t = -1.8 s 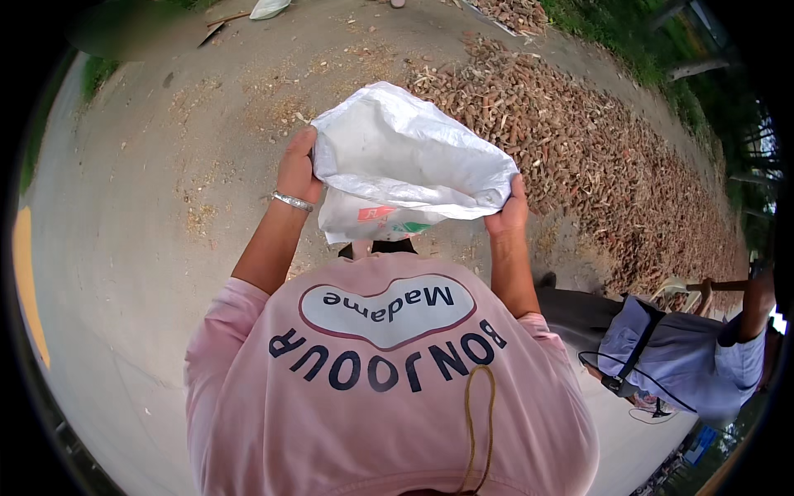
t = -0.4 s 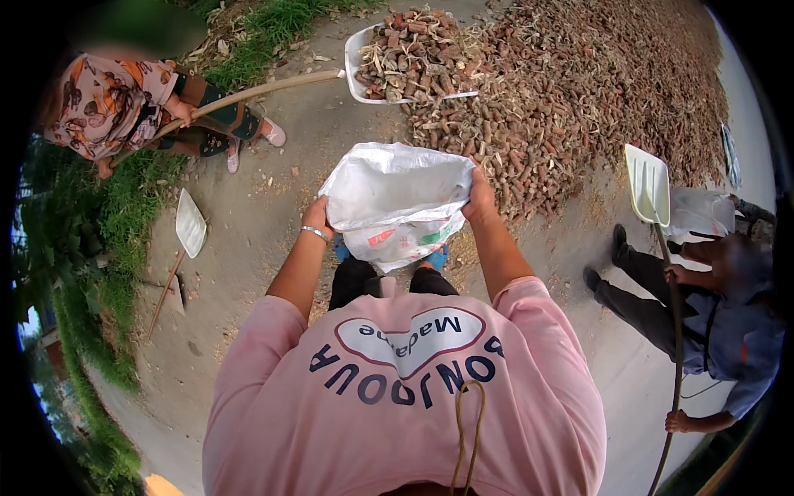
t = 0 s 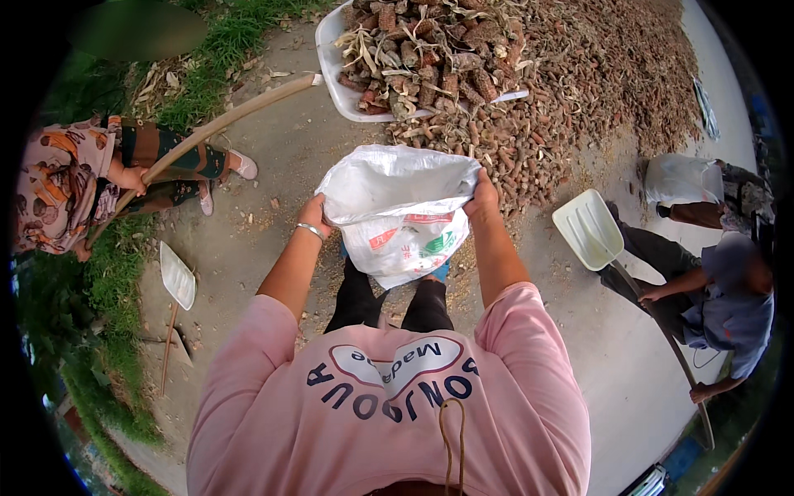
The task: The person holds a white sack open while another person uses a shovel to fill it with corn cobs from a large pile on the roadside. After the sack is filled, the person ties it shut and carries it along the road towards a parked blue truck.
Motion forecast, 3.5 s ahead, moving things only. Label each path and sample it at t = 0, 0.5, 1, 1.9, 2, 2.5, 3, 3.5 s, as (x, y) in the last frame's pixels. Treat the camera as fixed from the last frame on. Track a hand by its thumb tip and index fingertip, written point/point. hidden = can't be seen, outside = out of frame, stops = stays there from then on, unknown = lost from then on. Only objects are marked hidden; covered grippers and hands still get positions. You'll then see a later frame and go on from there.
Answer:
white woven sack: (398, 212) (410, 181) (418, 182) (415, 189) (415, 187) (409, 194) (408, 205) (410, 210)
left hand: (324, 195)/(334, 193) (339, 119)/(346, 115) (342, 119)/(350, 116) (342, 127)/(348, 126) (343, 126)/(348, 126) (335, 134)/(345, 129) (338, 149)/(346, 147) (339, 154)/(349, 151)
right hand: (478, 169)/(464, 165) (521, 141)/(507, 133) (515, 155)/(508, 149) (511, 166)/(501, 160) (510, 165)/(501, 158) (498, 172)/(497, 166) (509, 189)/(506, 180) (507, 202)/(502, 195)

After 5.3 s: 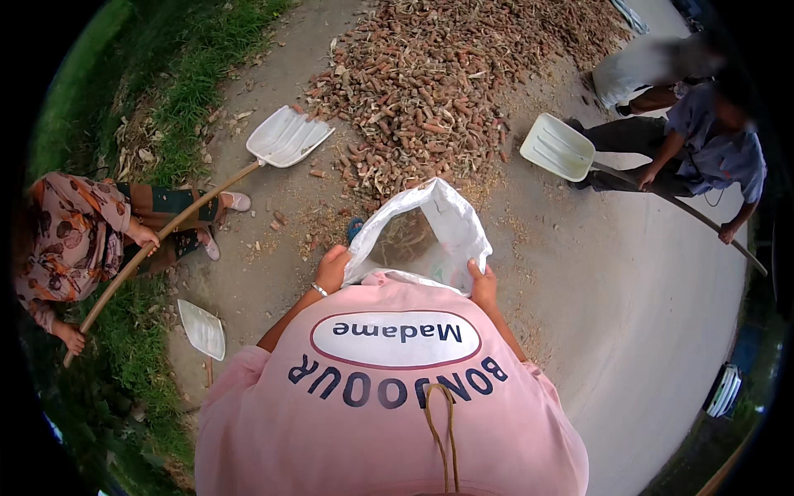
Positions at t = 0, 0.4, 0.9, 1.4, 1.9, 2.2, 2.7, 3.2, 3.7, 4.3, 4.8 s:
white woven sack: (418, 236) (414, 233) (379, 193) (371, 175) (352, 171) (360, 160) (359, 166) (362, 173) (359, 167) (359, 167) (355, 176)
left hand: (349, 253)/(354, 254) (336, 248)/(337, 249) (298, 208)/(303, 213) (305, 172)/(312, 173) (289, 168)/(300, 172) (299, 157)/(311, 161) (299, 156)/(311, 158) (303, 144)/(311, 143) (300, 142)/(306, 140) (296, 142)/(299, 141) (286, 151)/(293, 149)
right hand: (470, 259)/(468, 254) (466, 249)/(466, 247) (446, 211)/(445, 208) (417, 171)/(426, 166) (414, 174)/(415, 170) (418, 153)/(419, 151) (427, 146)/(425, 143) (438, 148)/(435, 146) (436, 140)/(431, 136) (428, 141)/(427, 135) (424, 148)/(426, 141)

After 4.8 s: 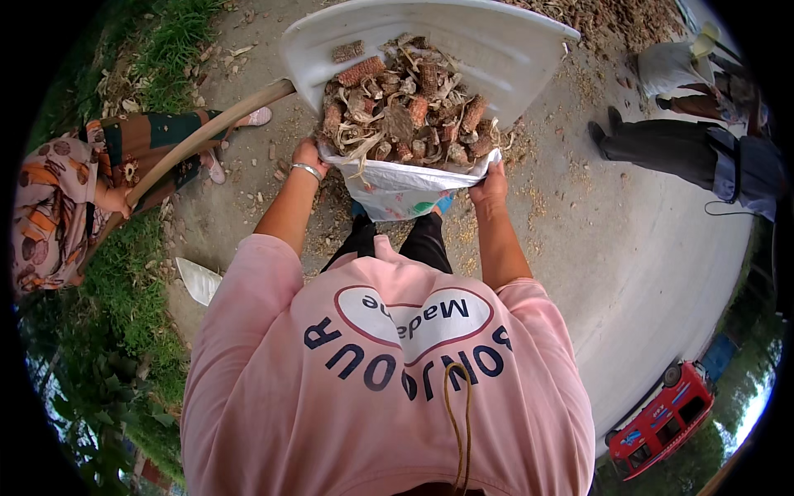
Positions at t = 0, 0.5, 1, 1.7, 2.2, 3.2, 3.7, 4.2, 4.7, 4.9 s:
white woven sack: (404, 184) (402, 189) (402, 179) (408, 175) (388, 214) (427, 285) (382, 274) (385, 235) stops
left hand: (313, 138)/(322, 136) (317, 141)/(323, 139) (316, 149)/(317, 142) (339, 167)/(337, 164) (327, 218)/(328, 221) (349, 282)/(346, 280) (317, 262)/(323, 256) (314, 228)/(319, 223) (314, 218)/(320, 213) (318, 216)/(322, 209)
right hand: (490, 162)/(492, 152) (486, 171)/(488, 160) (482, 171)/(483, 157) (475, 184)/(468, 179) (435, 243)/(441, 233) (466, 309)/(468, 300) (440, 288)/(443, 279) (459, 237)/(455, 228) (461, 228)/(454, 219) (465, 224)/(458, 214)

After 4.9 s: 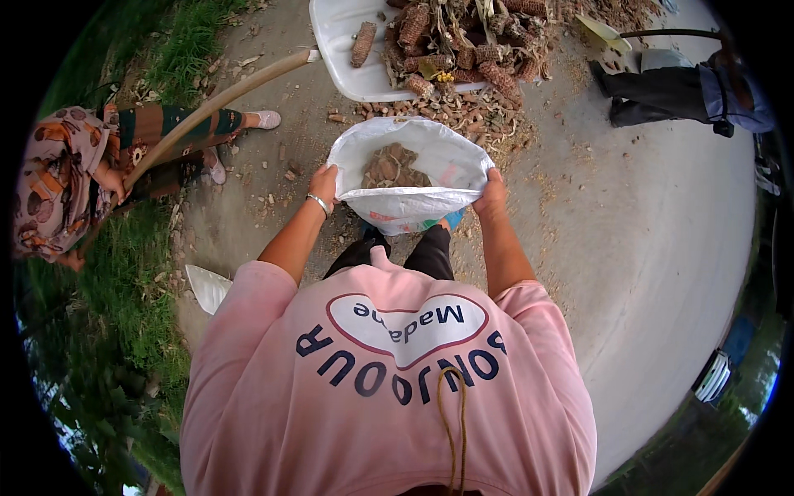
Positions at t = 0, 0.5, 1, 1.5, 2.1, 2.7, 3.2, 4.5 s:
white woven sack: (408, 177) (410, 199) (396, 195) (394, 187) (399, 180) (405, 176) (426, 182) (399, 204)
left hand: (335, 167)/(339, 163) (343, 160)/(345, 153) (318, 153)/(326, 149) (318, 161)/(322, 157) (325, 170)/(330, 164) (340, 177)/(340, 175) (354, 199)/(354, 195) (331, 214)/(330, 213)
right hand: (488, 168)/(480, 161) (503, 170)/(492, 164) (483, 178)/(474, 169) (478, 178)/(471, 171) (476, 187)/(472, 180) (477, 185)/(473, 182) (486, 199)/(484, 199) (467, 224)/(466, 221)

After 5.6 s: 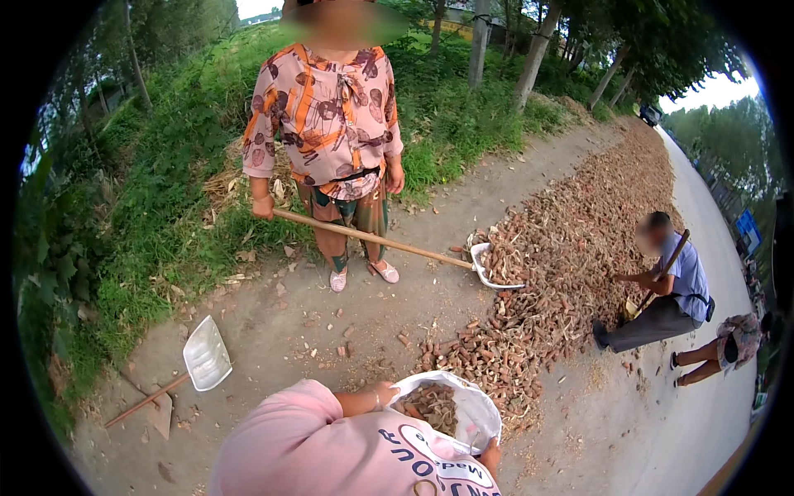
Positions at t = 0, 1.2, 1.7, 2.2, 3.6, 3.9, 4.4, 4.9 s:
left hand: (398, 390)/(394, 389) (397, 379)/(396, 381) (415, 384)/(413, 388) (404, 380)/(409, 386) (400, 376)/(399, 384) (400, 380)/(398, 384) (410, 381)/(411, 382) (414, 369)/(415, 372)
right hand: (495, 439)/(488, 437) (488, 435)/(480, 429) (498, 445)/(485, 435) (497, 444)/(485, 433) (498, 439)/(486, 430) (498, 438)/(486, 428) (502, 433)/(491, 424) (507, 424)/(497, 417)

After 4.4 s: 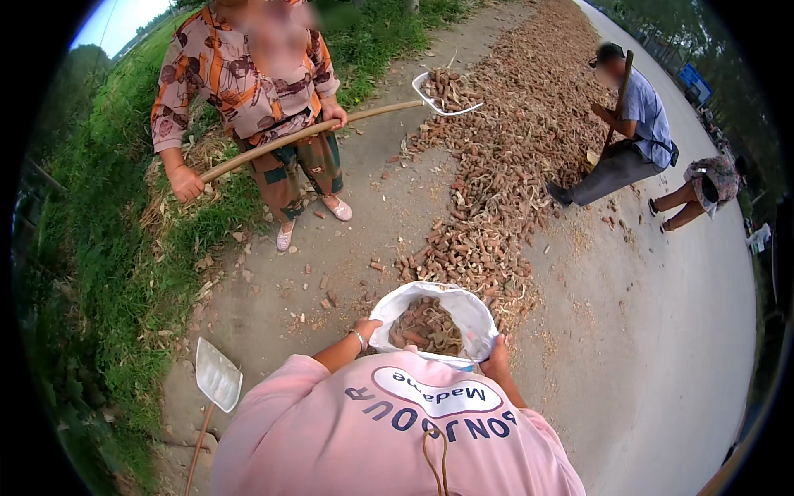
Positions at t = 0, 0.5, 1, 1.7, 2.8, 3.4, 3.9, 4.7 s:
white woven sack: (434, 325) (437, 316) (446, 313) (454, 312) (429, 335) (431, 334) (430, 338) (409, 342)
left hand: (382, 321)/(384, 321) (382, 306)/(385, 308) (398, 297)/(398, 298) (409, 269)/(413, 269) (381, 325)/(382, 324) (377, 322)/(380, 323) (374, 324)/(381, 327) (368, 329)/(371, 331)
right hand: (499, 335)/(484, 330) (501, 323)/(488, 319) (511, 318)/(498, 313) (529, 313)/(516, 305) (479, 333)/(472, 330) (474, 337)/(467, 335) (473, 345)/(466, 342) (473, 370)/(467, 368)

